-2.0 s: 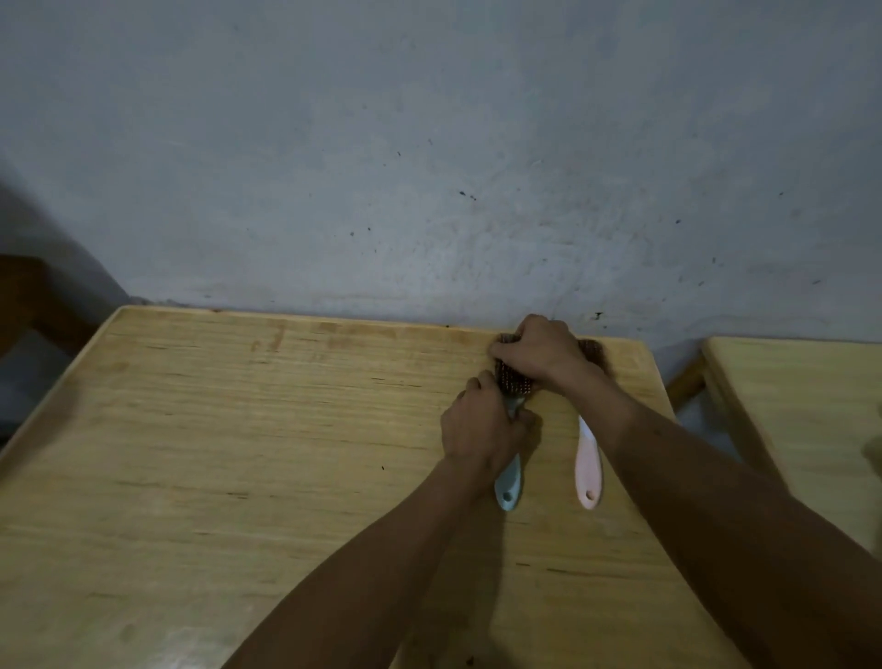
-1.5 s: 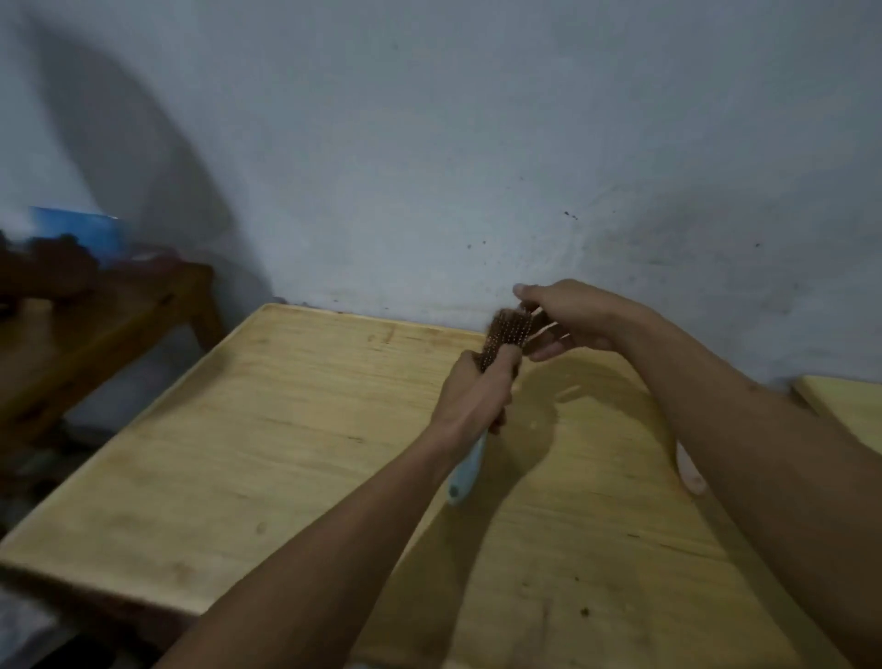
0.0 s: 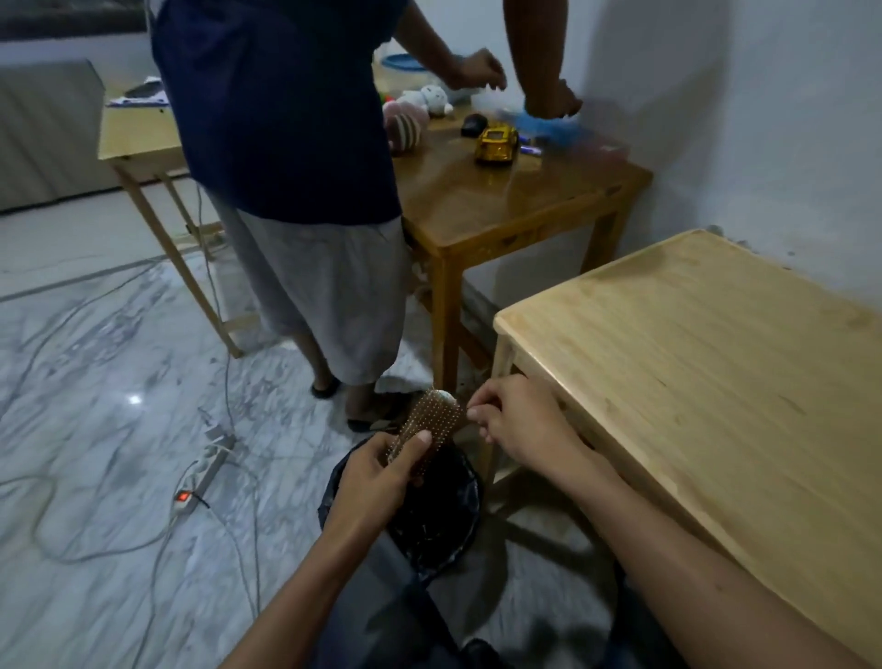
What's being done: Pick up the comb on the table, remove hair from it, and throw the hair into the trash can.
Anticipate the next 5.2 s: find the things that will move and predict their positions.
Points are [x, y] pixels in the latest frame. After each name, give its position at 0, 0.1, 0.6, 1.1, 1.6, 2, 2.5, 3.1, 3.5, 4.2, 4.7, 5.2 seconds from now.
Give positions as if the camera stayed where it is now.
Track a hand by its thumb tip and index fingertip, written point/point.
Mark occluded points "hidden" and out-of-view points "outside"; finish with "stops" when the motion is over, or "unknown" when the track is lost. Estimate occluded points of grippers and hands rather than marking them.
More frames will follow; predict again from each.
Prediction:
mint green hairbrush: [412, 441] [395, 455] [351, 469] [352, 488] [343, 489] [345, 493] [342, 503] [350, 485] [343, 493] [319, 493] [336, 479] [295, 485]
clump of brown hair: [429, 421] [411, 436] [367, 450] [382, 462] [397, 460] [383, 471] [387, 461] [376, 500] [403, 469] [385, 446] [363, 496] [400, 471]
left hand: [428, 431]/[420, 456] [408, 444]/[399, 470] [365, 454]/[348, 494] [363, 472]/[348, 517] [352, 476]/[337, 523] [354, 479]/[345, 521] [347, 491]/[330, 532] [353, 467]/[339, 510] [347, 473]/[330, 512] [322, 476]/[309, 517] [350, 466]/[331, 508] [287, 462]/[296, 483]
right hand: [471, 405]/[467, 411] [462, 413]/[456, 419] [436, 413]/[422, 407] [409, 450]/[414, 462] [436, 439]/[424, 394] [398, 460]/[401, 468] [425, 409]/[427, 418] [386, 448]/[385, 413] [400, 453]/[397, 458] [424, 399]/[426, 409] [381, 438]/[374, 419] [384, 442]/[391, 453]

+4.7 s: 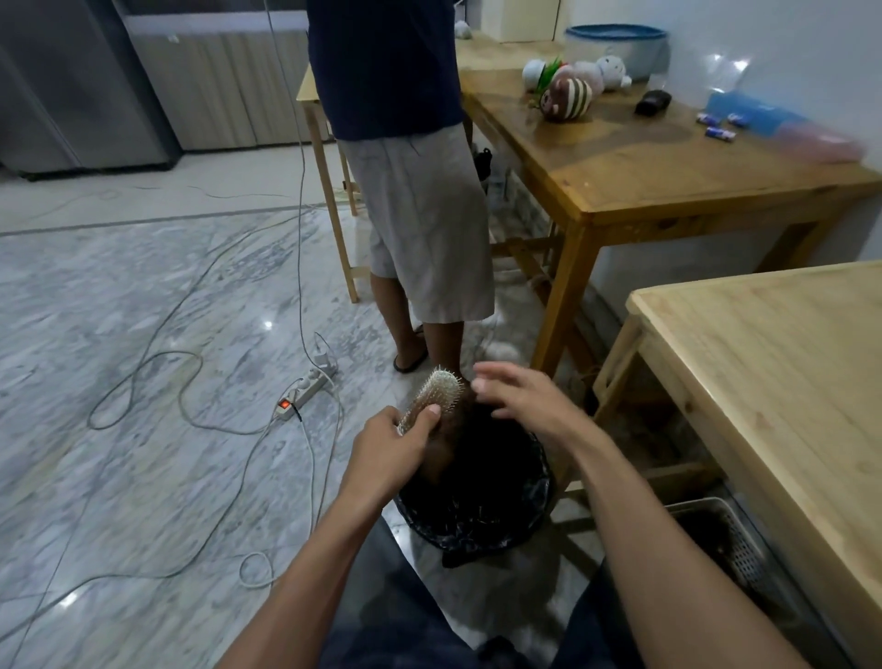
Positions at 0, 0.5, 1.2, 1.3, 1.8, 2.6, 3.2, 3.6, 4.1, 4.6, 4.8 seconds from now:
mint green hairbrush: [420, 410] [382, 404] [411, 405] [411, 406] [434, 390] [371, 410] [446, 383] [417, 417] [412, 408] [415, 403] [445, 389]
clump of brown hair: [441, 435] [482, 425] [457, 445] [474, 450] [473, 435] [503, 441] [456, 432] [469, 455] [468, 450] [440, 427] [466, 385]
left hand: [437, 400]/[408, 436] [381, 380]/[383, 404] [409, 383]/[413, 410] [404, 380]/[410, 406] [442, 372]/[433, 407] [357, 359]/[364, 385] [436, 355]/[445, 387] [412, 374]/[420, 377] [400, 373]/[398, 370] [421, 385]/[426, 382] [450, 394]/[463, 376]
right hand: [473, 385]/[469, 368] [475, 391]/[478, 404] [456, 413]/[462, 421] [467, 414]/[474, 422] [473, 373]/[464, 373] [487, 410]/[497, 443] [466, 385]/[464, 379] [452, 408]/[462, 430] [473, 407]/[482, 428] [504, 370]/[520, 351] [465, 375]/[466, 369]

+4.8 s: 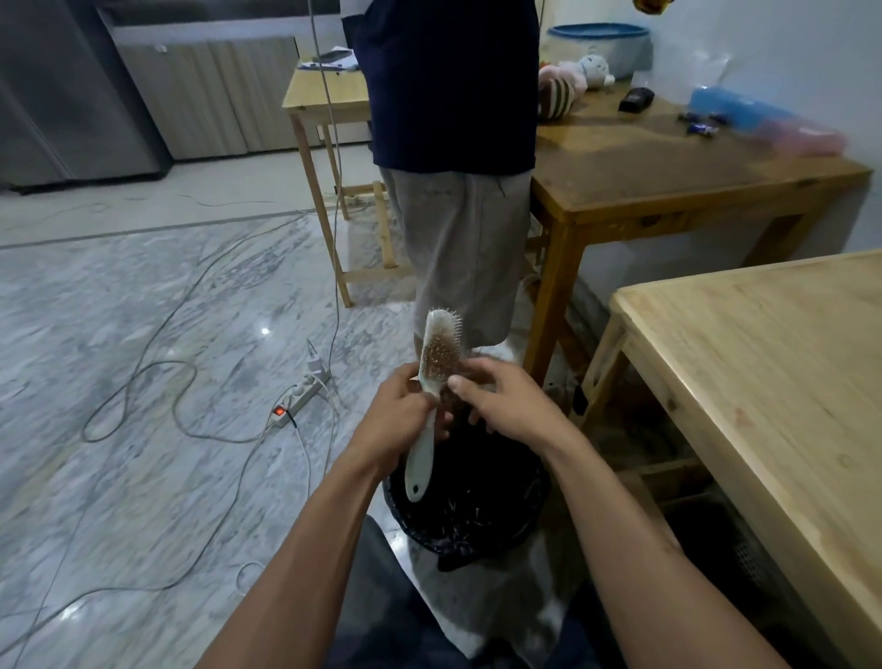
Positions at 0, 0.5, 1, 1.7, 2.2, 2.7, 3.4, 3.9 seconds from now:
mint green hairbrush: [430, 393] [395, 403] [440, 370] [399, 377] [411, 382] [382, 388] [363, 390] [424, 384]
clump of brown hair: [451, 389] [467, 440] [460, 425] [490, 447] [453, 442] [485, 472] [476, 452] hidden
left hand: [435, 398]/[447, 380] [393, 398]/[399, 390] [435, 377]/[452, 354] [398, 378]/[397, 361] [411, 374]/[414, 362] [376, 377]/[379, 362] [367, 407]/[378, 399] [416, 389]/[430, 359]
right hand: [450, 379]/[452, 372] [472, 398]/[483, 420] [469, 364]/[464, 362] [485, 402]/[488, 379] [473, 376]/[466, 395] [478, 394]/[478, 380] [493, 355]/[485, 365] [455, 353]/[462, 358]

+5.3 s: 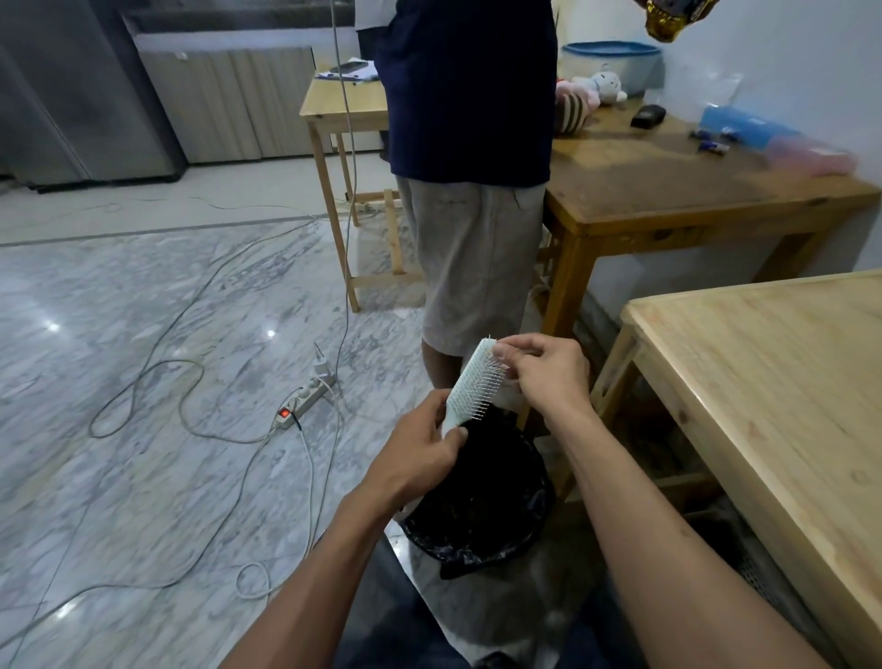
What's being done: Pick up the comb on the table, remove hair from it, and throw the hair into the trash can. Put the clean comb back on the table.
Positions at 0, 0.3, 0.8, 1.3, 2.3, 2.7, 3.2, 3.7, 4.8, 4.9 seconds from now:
mint green hairbrush: [460, 406] [461, 392] [478, 371] [537, 321] outside outside outside outside outside outside
left hand: [461, 429]/[469, 400] [463, 408]/[452, 435] [476, 391]/[468, 388] [537, 336]/[524, 340] outside outside outside outside unknown
right hand: [493, 344]/[495, 350] [522, 319]/[511, 332] [514, 302]/[521, 304] [596, 255]/[599, 250] outside outside outside outside unknown

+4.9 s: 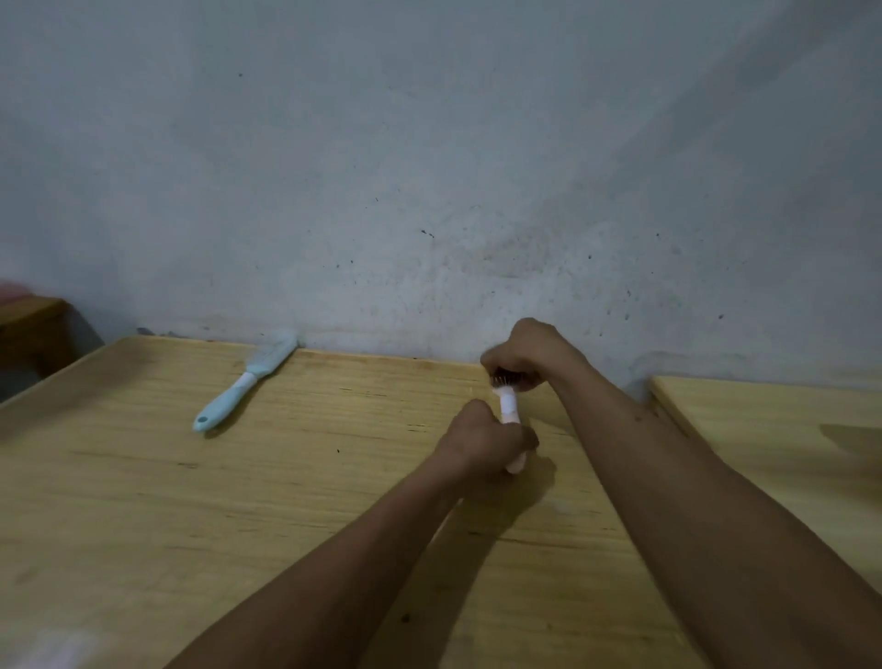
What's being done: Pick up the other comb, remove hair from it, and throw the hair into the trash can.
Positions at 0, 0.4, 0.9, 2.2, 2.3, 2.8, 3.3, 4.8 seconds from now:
pink hairbrush: [509, 403] [351, 379] outside outside hidden outside hidden hidden
clump of reddish brown hair: [507, 377] [357, 321] outside outside outside outside outside outside
left hand: [536, 436]/[512, 439] [365, 451]/[349, 403] outside unknown
right hand: [492, 372]/[504, 373] [341, 279]/[375, 312] outside outside outside outside outside outside

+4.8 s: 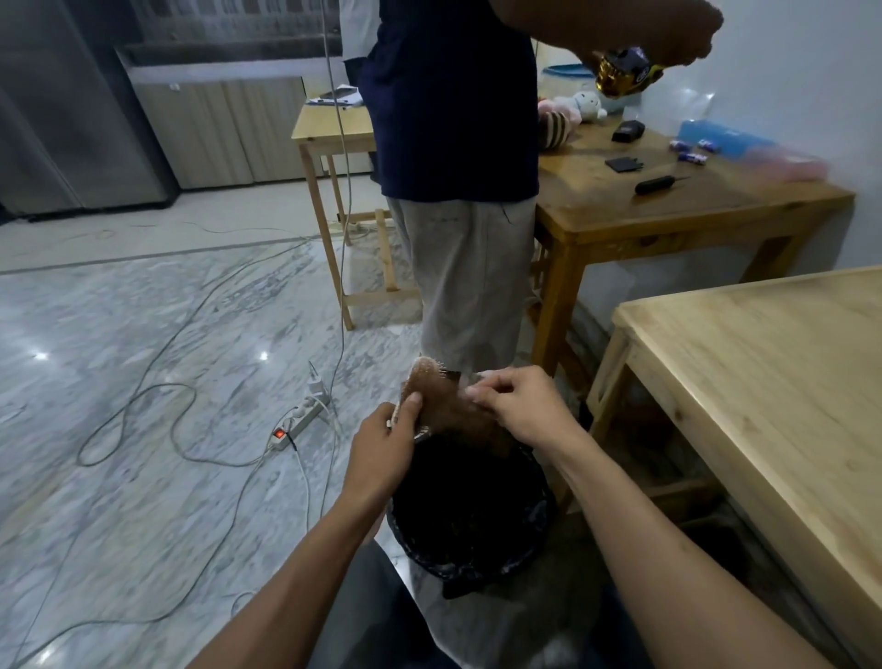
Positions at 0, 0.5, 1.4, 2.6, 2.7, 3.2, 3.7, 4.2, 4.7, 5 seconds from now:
pink hairbrush: [411, 414] [408, 415] [432, 391] [429, 393] [420, 398] [388, 407] [389, 436] [386, 414] [386, 423] [364, 420]
clump of reddish brown hair: [448, 407] [447, 413] [458, 407] [453, 386] [443, 383] [402, 371] [415, 391] [406, 375] [398, 380] [376, 370]
left hand: [416, 394]/[407, 434] [413, 393]/[401, 435] [447, 374]/[436, 408] [444, 370]/[431, 406] [430, 362]/[423, 399] [388, 351]/[396, 384] [401, 427]/[399, 423] [394, 414]/[396, 412] [390, 416]/[387, 410] [372, 410]/[368, 403]
right hand: [465, 389]/[467, 392] [467, 368]/[483, 364] [447, 439]/[448, 394] [440, 417]/[432, 416] [452, 402]/[448, 419] [441, 395]/[441, 415] [481, 406]/[473, 423] [479, 423]/[484, 381] [468, 405]/[465, 420] [485, 436]/[479, 401]

